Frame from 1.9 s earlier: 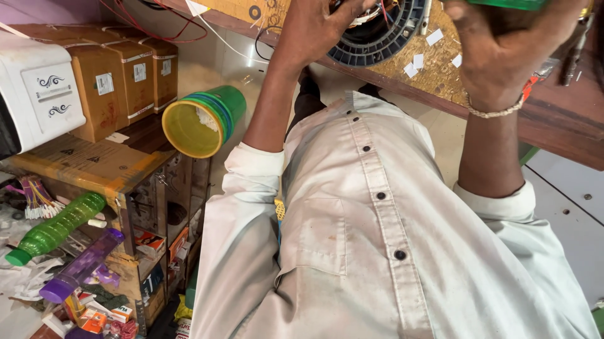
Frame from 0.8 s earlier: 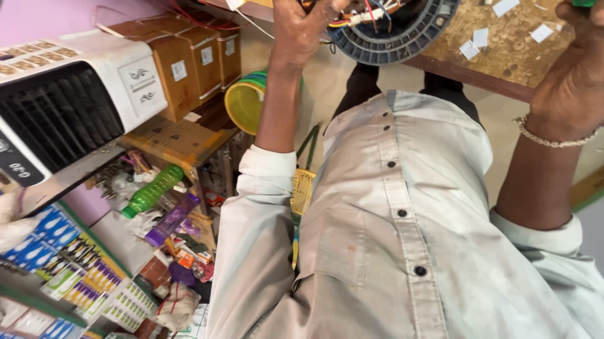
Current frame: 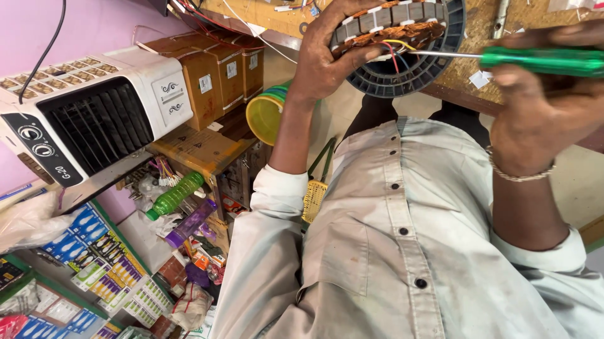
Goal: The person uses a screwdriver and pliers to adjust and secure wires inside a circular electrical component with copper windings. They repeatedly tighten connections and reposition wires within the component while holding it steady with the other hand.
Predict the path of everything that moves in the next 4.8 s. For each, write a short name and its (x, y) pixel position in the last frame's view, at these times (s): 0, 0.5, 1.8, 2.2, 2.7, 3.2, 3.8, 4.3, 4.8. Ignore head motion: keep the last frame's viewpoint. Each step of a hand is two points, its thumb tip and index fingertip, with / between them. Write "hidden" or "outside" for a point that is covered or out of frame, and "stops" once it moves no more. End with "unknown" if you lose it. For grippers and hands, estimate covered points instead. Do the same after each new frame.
copper-wound fan stator: (389, 26) (376, 26) (376, 27) (379, 28) (378, 32) stops
green-handled screwdriver: (495, 57) (436, 44) (426, 56) (428, 48) (420, 60) (415, 58) (434, 37) (437, 38) (429, 57)
left hand: (381, 54)/(373, 9) (374, 49)/(354, 10) (373, 55)/(356, 16) (374, 56)/(354, 15) (369, 52)/(352, 5) (368, 49)/outside (371, 50)/(354, 3) (372, 54)/(356, 3) (376, 59)/(357, 9)
right hand: (498, 58)/(553, 37) (437, 56)/(486, 30) (429, 68)/(456, 57) (439, 59)/(456, 44) (419, 71)/(455, 77) (429, 68)/(441, 82) (439, 47)/(452, 62) (444, 45)/(454, 59) (453, 54)/(452, 70)

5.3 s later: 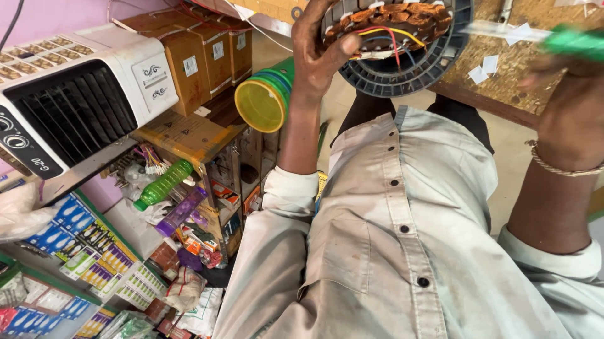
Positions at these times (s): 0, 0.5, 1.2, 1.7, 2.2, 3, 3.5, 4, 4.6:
copper-wound fan stator: (387, 23) (387, 23) (378, 26) (387, 48) (365, 61) (364, 49) (363, 43) (361, 37) (370, 32)
green-handled screwdriver: (561, 40) (592, 55) (507, 79) (529, 80) (463, 95) (418, 118) (403, 99) (385, 78) (390, 83)
left hand: (356, 43)/outside (363, 42)/(360, 1) (351, 24)/outside (365, 80)/(374, 57) (363, 83)/(359, 78) unknown
right hand: (511, 74)/(510, 72) outside/(562, 73) (510, 87)/(466, 78) (529, 82)/(497, 75) (472, 96)/(461, 82) (427, 122)/(424, 97) (405, 104)/(411, 73) (373, 82)/(374, 44) (379, 86)/(380, 51)

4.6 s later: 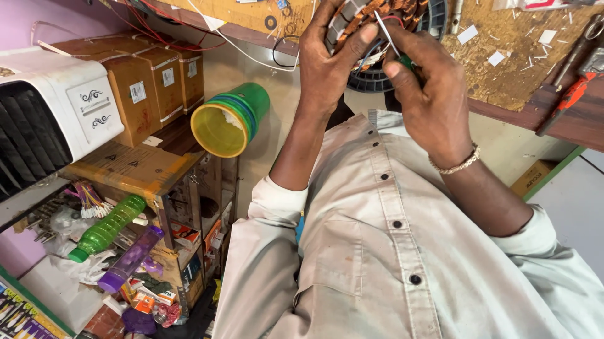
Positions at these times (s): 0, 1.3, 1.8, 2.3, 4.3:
green-handled screwdriver: (401, 58) (403, 65) (403, 61) (414, 60) (444, 25)
left hand: (372, 30)/(362, 3) (379, 33)/outside (383, 29)/outside (390, 40)/(373, 4) (365, 28)/outside
right hand: (391, 62)/(391, 28) (404, 64)/(395, 25) (400, 60)/(396, 31) (412, 56)/(406, 27) unknown

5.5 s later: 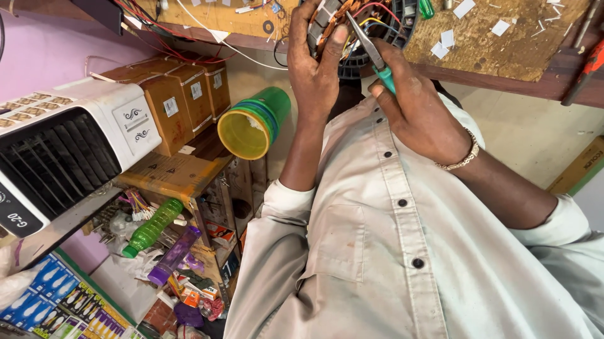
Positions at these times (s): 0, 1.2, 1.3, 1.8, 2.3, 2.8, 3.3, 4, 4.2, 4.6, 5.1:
copper-wound fan stator: (338, 19) (338, 18) (335, 16) (360, 4) (364, 3) (362, 1) outside outside outside (342, 4) (351, 8)
teal-handled needle-nose pliers: (379, 68) (385, 68) (382, 66) (384, 63) (381, 64) (379, 65) (385, 64) (498, 40) (510, 31) (517, 18) (517, 18)
left hand: (342, 29)/(322, 4) (347, 21)/outside (347, 19)/outside (351, 11)/outside (350, 13)/outside (350, 15)/outside (357, 16)/outside (358, 4)/outside (350, 6)/outside (340, 10)/outside (352, 12)/outside
right hand: (373, 90)/(382, 40) (376, 85)/(381, 42) (374, 83)/(379, 46) (367, 78)/(375, 44) (364, 76)/(372, 45) (365, 79)/(372, 47) (375, 77)/(379, 40) (476, 54)/(500, 22) (498, 51)/(521, 16) (473, 14)/outside outside

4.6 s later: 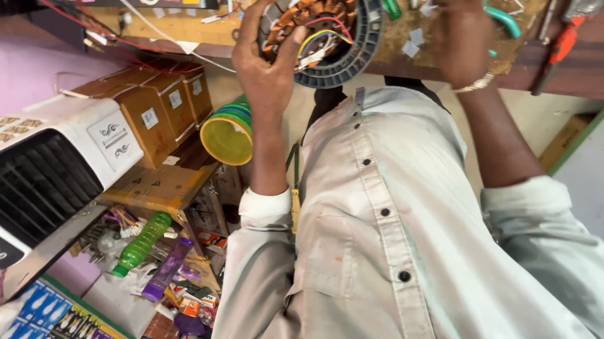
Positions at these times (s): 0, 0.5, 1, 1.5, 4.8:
copper-wound fan stator: (307, 24) (316, 28) (319, 27) (316, 24) hidden
green-handled screwdriver: (390, 6) (381, 13) (370, 23) (357, 34) (328, 35)
left hand: (305, 30)/outside (317, 31)/(292, 7) stops
right hand: (441, 22)/(442, 3) (414, 9)/outside (402, 13)/outside (364, 39)/(370, 14) (366, 43)/(354, 37)

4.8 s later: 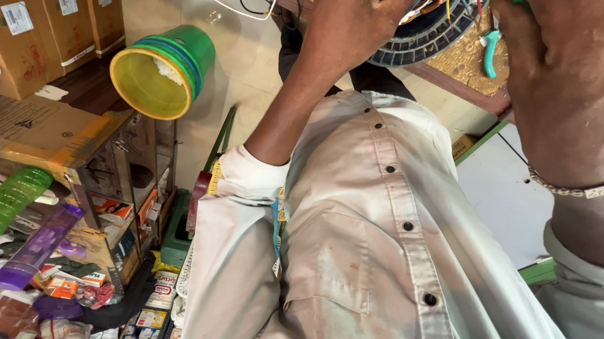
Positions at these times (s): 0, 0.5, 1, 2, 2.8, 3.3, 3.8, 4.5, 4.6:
green-handled screwdriver: (517, 3) (586, 10) outside (506, 5) hidden hidden (595, 5) outside outside
right hand: (519, 31)/(506, 17) (553, 48)/(545, 51) (537, 18)/(528, 10) (519, 41)/(528, 0) (502, 27)/outside (472, 52)/outside outside/(588, 19) outside outside

